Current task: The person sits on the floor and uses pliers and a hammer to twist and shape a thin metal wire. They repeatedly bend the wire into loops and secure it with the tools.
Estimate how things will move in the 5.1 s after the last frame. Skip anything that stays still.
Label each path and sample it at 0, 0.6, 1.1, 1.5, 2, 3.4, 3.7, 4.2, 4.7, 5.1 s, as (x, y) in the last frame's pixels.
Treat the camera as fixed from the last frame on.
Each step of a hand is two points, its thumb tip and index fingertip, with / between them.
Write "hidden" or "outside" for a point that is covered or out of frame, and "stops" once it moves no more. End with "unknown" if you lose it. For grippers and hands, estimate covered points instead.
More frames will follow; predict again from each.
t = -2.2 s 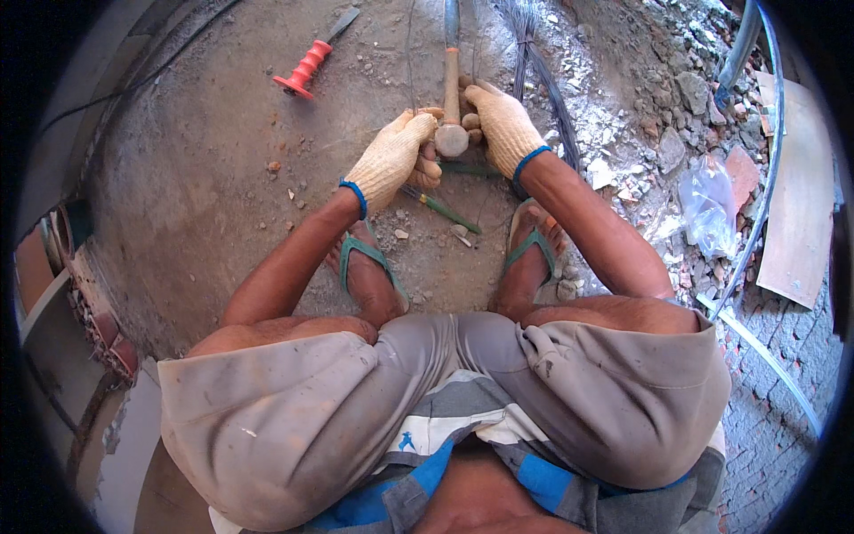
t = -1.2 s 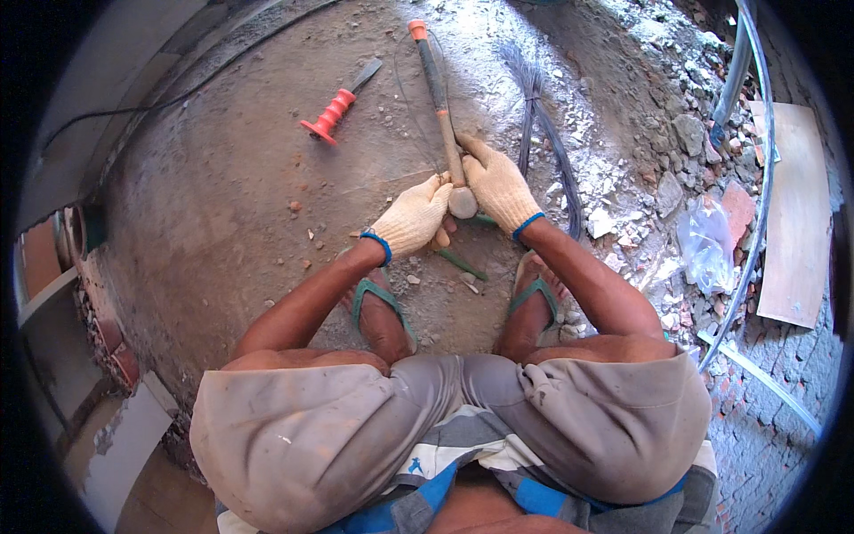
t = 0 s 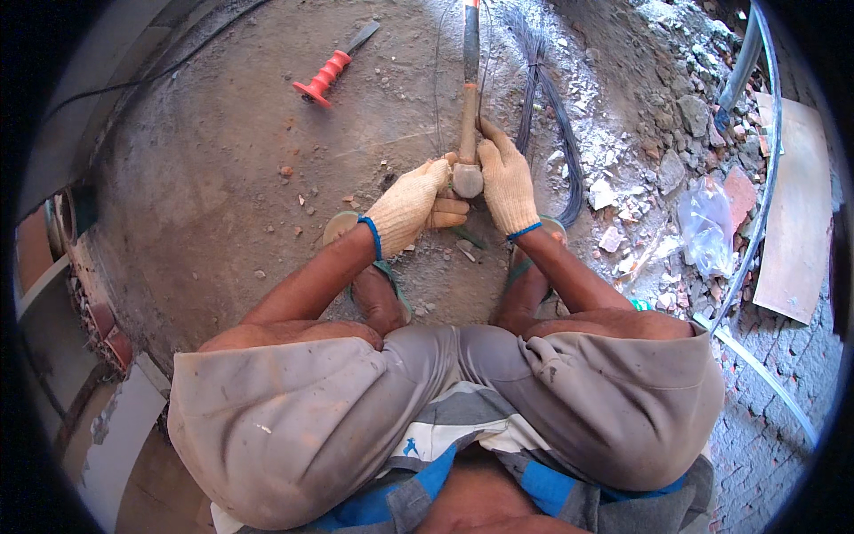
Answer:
small sledgehammer with wooden handle: (468, 112) (473, 110) (452, 91) (449, 94) (447, 95) (468, 103) (433, 93) stops
thin metal wire loop: (484, 73) (492, 76) (472, 42) (465, 97) (459, 101) (477, 109) (444, 96) stops
left hand: (443, 162)/(454, 163) (442, 170)/(456, 174) (419, 158)/(433, 158) (421, 156)/(431, 157) (421, 163)/(432, 162) (441, 178)/(445, 191) (408, 167)/(417, 175) (410, 169)/(417, 182) (406, 160)/(421, 171) (403, 158)/(426, 168)
right hand: (487, 143)/(483, 123) (489, 150)/(485, 131) (468, 133)/(459, 118) (474, 159)/(471, 150) (464, 168)/(463, 167) (463, 188)/(469, 184) (433, 179)/(438, 173) (430, 179)/(434, 178) (429, 178)/(423, 187) (427, 180)/(413, 193)

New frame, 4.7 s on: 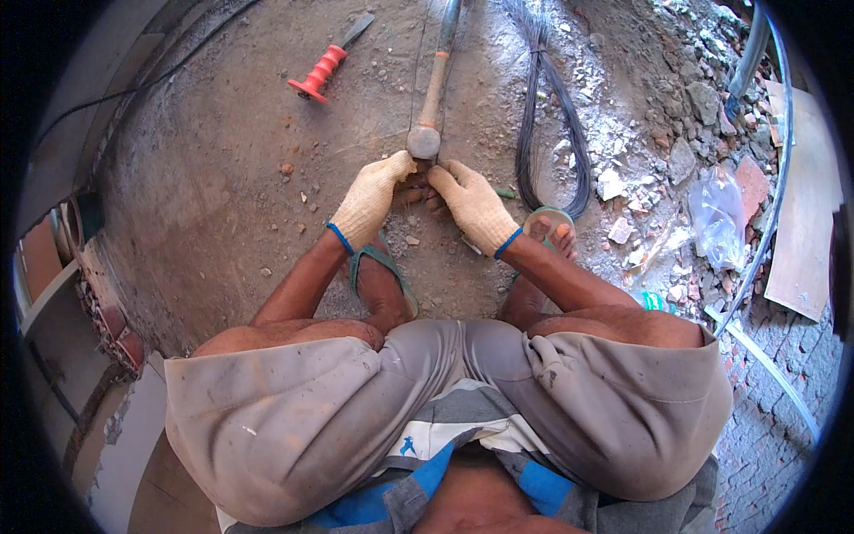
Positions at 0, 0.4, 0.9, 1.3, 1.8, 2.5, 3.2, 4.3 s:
left hand: (407, 154)/(424, 164) (404, 151)/(429, 160) (405, 155)/(429, 167) (401, 156)/(434, 169) stops
right hand: (432, 171)/(427, 180) (430, 173)/(416, 186) (423, 183)/(413, 193) (422, 184)/(414, 203) (416, 194)/(423, 196) (432, 213)/(437, 209) (468, 24)/(436, 19) (459, 44)/(437, 29)

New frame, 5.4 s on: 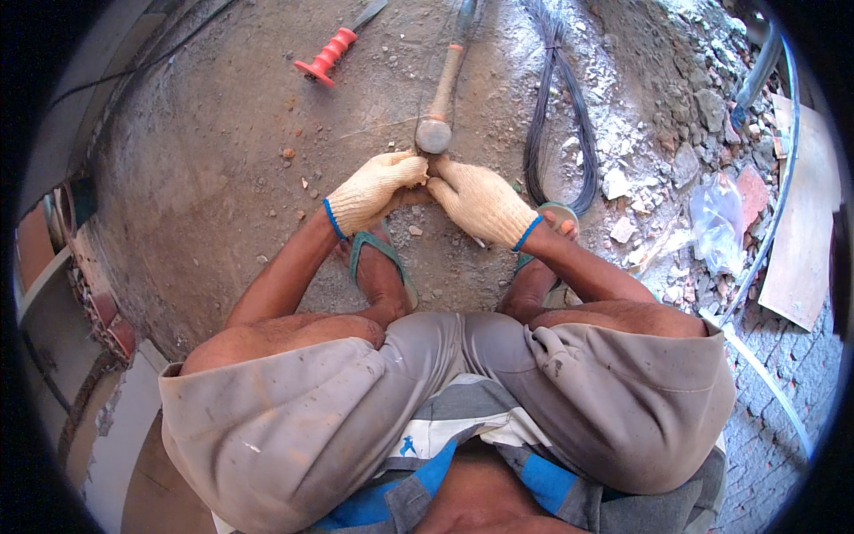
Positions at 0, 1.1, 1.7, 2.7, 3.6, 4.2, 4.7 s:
small sledgehammer with wooden handle: (448, 75) (432, 76) stops
thin metal wire loop: (456, 83) (450, 84) (447, 85) (442, 84) stops
right hand: (434, 181)/(435, 174) (458, 178)/(461, 175) (464, 166)/(460, 154) (452, 172)/(453, 162) (448, 177)/(453, 171) (455, 159)/(465, 154) (455, 165)/(455, 154)

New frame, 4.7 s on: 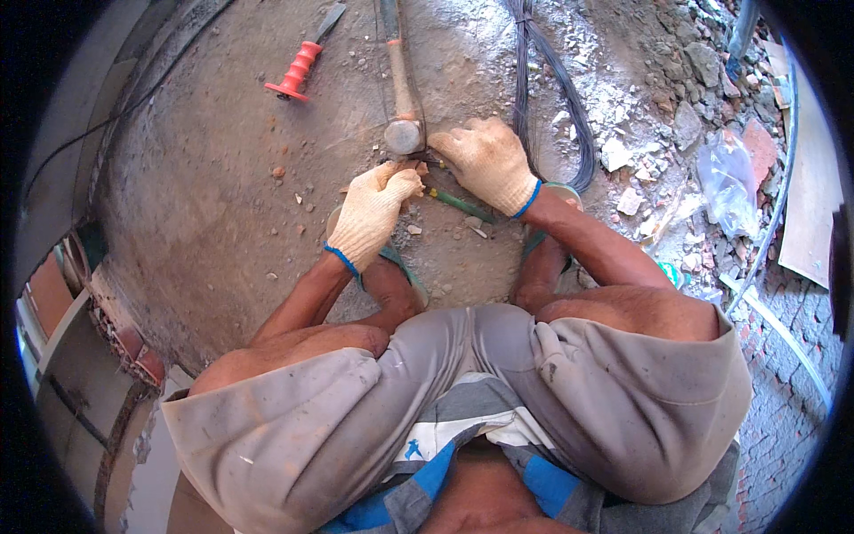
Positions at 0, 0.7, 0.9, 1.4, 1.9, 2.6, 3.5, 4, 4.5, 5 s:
small sledgehammer with wooden handle: (399, 73) (404, 72) (404, 72) (403, 67) (401, 75) (401, 64) (398, 71) (299, 78) (268, 103) (257, 108)
thin metal wire loop: (414, 80) (417, 90) (419, 90) (426, 119) (423, 123) (424, 118) (415, 117) (332, 98) (301, 120) (293, 116)
green-handled pliers: (438, 191) (438, 191) (438, 191) (438, 191) (438, 191) (438, 191) (438, 191) (419, 185) (404, 188) (421, 187)
left hand: (414, 176)/(423, 173) (435, 165)/(439, 180) (439, 169)/(442, 185) (415, 95)/(413, 99) (413, 72)/(416, 76) (415, 72)/(417, 78) (407, 61)/(414, 74) (279, 43)/(314, 48) (249, 88)/(287, 83) (232, 88)/(267, 84)
right hand: (444, 158)/(442, 147) (432, 168)/(438, 158) (429, 168)/(438, 158) (428, 153)/(427, 170) (437, 147)/(421, 176) (447, 183)/(453, 154) (433, 155)/(417, 174) (456, 207)/(452, 171) (454, 209)/(445, 174) (460, 202)/(461, 159)

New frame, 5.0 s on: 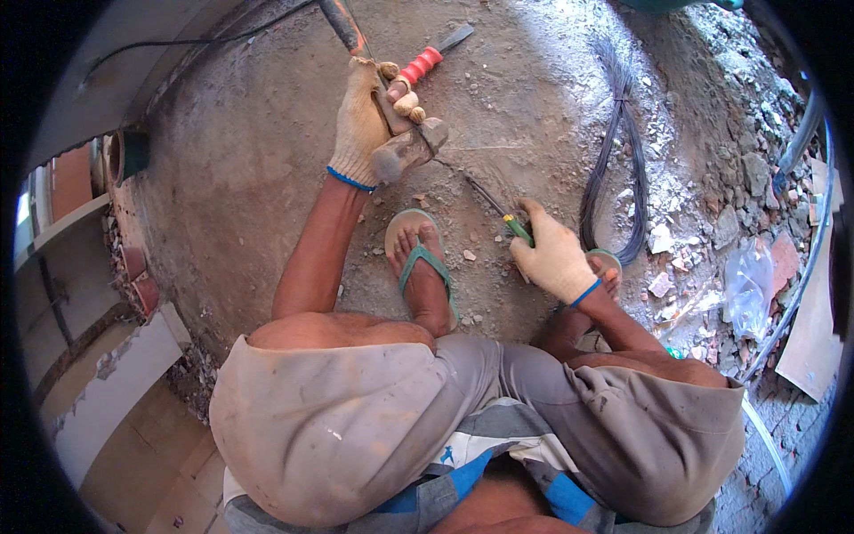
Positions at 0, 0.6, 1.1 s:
small sledgehammer with wooden handle: (376, 88) (354, 90) (365, 90)
thin metal wire loop: (403, 109) (388, 117) (412, 130)
green-handled pliers: (504, 216) (569, 169) (510, 173)
left hand: (356, 59)/(390, 70) (329, 65)/(364, 74) (354, 65)/(381, 73)
right hand: (518, 242)/(529, 204) (546, 205)/(543, 160) (542, 204)/(521, 152)

